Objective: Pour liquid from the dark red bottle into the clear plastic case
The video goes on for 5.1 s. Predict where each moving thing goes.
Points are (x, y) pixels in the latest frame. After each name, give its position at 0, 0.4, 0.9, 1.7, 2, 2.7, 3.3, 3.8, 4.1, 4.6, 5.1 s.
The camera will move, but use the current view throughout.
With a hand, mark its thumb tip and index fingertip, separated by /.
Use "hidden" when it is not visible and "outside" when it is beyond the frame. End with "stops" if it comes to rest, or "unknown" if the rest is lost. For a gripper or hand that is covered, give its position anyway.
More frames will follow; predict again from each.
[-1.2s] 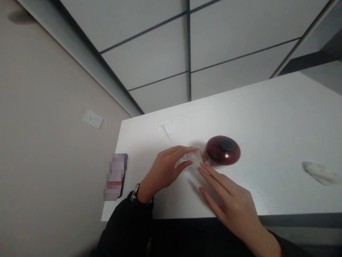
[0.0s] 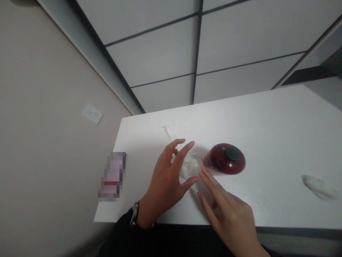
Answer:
dark red bottle: (226, 158) (226, 158) (226, 158) (226, 158) (226, 158) (226, 158) (223, 159) (225, 163) (229, 162) (243, 176) (256, 181)
small black bottle cap: (232, 153) (232, 153) (232, 153) (232, 153) (232, 153) (232, 153) (232, 153) (234, 153) (246, 155) (249, 145) (252, 134)
white pump dispenser top: (186, 167) (190, 166) (188, 158) (183, 154) (168, 125) (167, 133) stops
left hand: (202, 176)/(196, 145) (198, 173)/(199, 145) (194, 163)/(196, 148) (191, 161)/(188, 145) (181, 128)/(178, 117) (191, 184)/(191, 146) (221, 178)/(229, 151) (243, 160)/(243, 156) (241, 158)/(254, 158) (266, 160)/(236, 159) (260, 146)/(252, 137)
right hand: (206, 192)/(201, 170) (205, 192)/(202, 169) (205, 192)/(201, 170) (205, 192)/(201, 170) (206, 192)/(203, 169) (203, 193)/(199, 171) (213, 169)/(237, 141) (216, 168)/(227, 141) (219, 165)/(231, 140) (225, 177)/(240, 153) (241, 187)/(262, 162)

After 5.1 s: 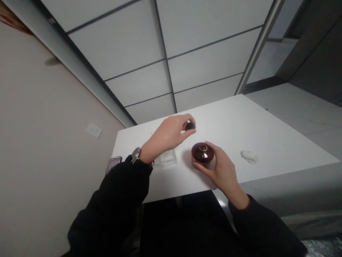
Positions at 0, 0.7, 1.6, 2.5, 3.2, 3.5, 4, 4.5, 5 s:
dark red bottle: (203, 155) (191, 161) (198, 172) (176, 175) stops
small black bottle cap: (190, 126) (186, 131) (185, 135) stops
clear square plastic bottle: (157, 161) (157, 161) (157, 161) (149, 174) (151, 173) (152, 174) (152, 173) (150, 173) (149, 174)
left hand: (193, 132)/(191, 128) (184, 134)/(188, 132) (151, 162)/(149, 141) (150, 188)/(143, 161) (152, 186)/(149, 157) (152, 186)/(151, 157) (152, 184)/(152, 156) stops
right hand: (196, 161)/(205, 143) (188, 167)/(192, 149) (191, 179)/(199, 158) (172, 188)/(177, 163) stops

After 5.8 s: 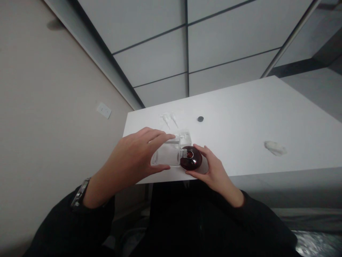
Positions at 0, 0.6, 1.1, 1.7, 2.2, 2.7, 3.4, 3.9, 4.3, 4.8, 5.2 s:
clear square plastic bottle: (167, 153) (168, 152) (170, 152) (172, 151) (173, 152) (175, 151) (178, 151) (181, 151) (184, 149) (186, 150) (188, 150)
left hand: (168, 164)/(172, 140) (168, 162)/(174, 138) (167, 162)/(176, 139) (167, 161)/(177, 138) (167, 160)/(178, 138) (168, 158)/(179, 139) (169, 159)/(183, 140) (172, 157)/(184, 142) (176, 156)/(185, 145) (179, 156)/(188, 145) (183, 164)/(195, 146)

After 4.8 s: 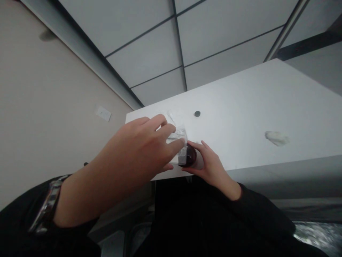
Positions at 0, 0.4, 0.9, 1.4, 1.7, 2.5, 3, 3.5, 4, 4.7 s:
dark red bottle: (191, 156) (192, 157) (195, 157) (195, 156) (197, 157) (198, 160) (198, 161) (198, 161) (198, 161) (193, 156)
clear square plastic bottle: (176, 148) (178, 148) (183, 148) (186, 149) (190, 148) (193, 150) (194, 151) (194, 151) (193, 152) (180, 149)
left hand: (168, 156)/(177, 144) (174, 163)/(184, 145) (182, 162)/(191, 146) (184, 161)/(192, 140) (187, 158)/(200, 138) (184, 155)/(204, 138) (184, 153)/(207, 138) (184, 151)/(208, 137) (186, 152)/(208, 138) (182, 161)/(189, 137)

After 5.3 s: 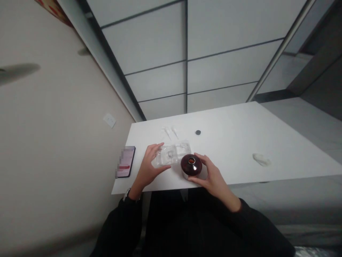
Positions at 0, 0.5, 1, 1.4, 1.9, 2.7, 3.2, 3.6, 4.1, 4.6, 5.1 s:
dark red bottle: (191, 166) (198, 167) (216, 165) (230, 157) (206, 160) (191, 169) stops
clear square plastic bottle: (168, 155) (159, 156) (159, 153) (159, 153) (159, 153) hidden hidden hidden hidden hidden hidden
clear square plastic bottle: (183, 149) (183, 149) (183, 149) (189, 156) (174, 174) (165, 166) (168, 164) (171, 162) stops
left hand: (171, 165)/(164, 144) (167, 163)/(157, 141) (189, 156)/(186, 141) (193, 164)/(189, 139) (182, 185)/(169, 162) (174, 176)/(165, 150) (176, 173)/(170, 149) (179, 173)/(174, 148) (180, 172)/(178, 148) (179, 171)/(179, 147) (177, 171)/(181, 148)
right hand: (188, 177)/(193, 155) (194, 177)/(201, 155) (211, 174)/(220, 153) (223, 166)/(236, 146) (201, 170)/(210, 149) (186, 181)/(191, 157) stops

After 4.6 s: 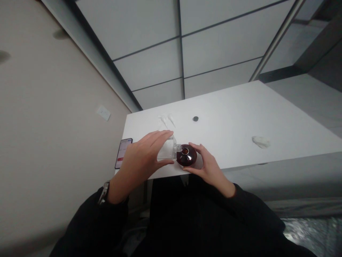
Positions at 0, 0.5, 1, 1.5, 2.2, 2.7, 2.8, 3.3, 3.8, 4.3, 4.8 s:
clear square plastic bottle: (167, 149) (167, 149) (168, 149) (168, 149) (171, 149) (173, 149) (174, 149) (176, 151) (180, 153) (184, 153) (187, 152)
left hand: (174, 159)/(172, 134) (172, 159)/(175, 135) (172, 159)/(175, 135) (170, 159)/(175, 135) (169, 158)/(177, 134) (170, 157)/(178, 135) (170, 157)/(179, 136) (170, 156)/(180, 136) (168, 155)/(181, 137) (170, 149)/(182, 140) (174, 148)/(183, 141)

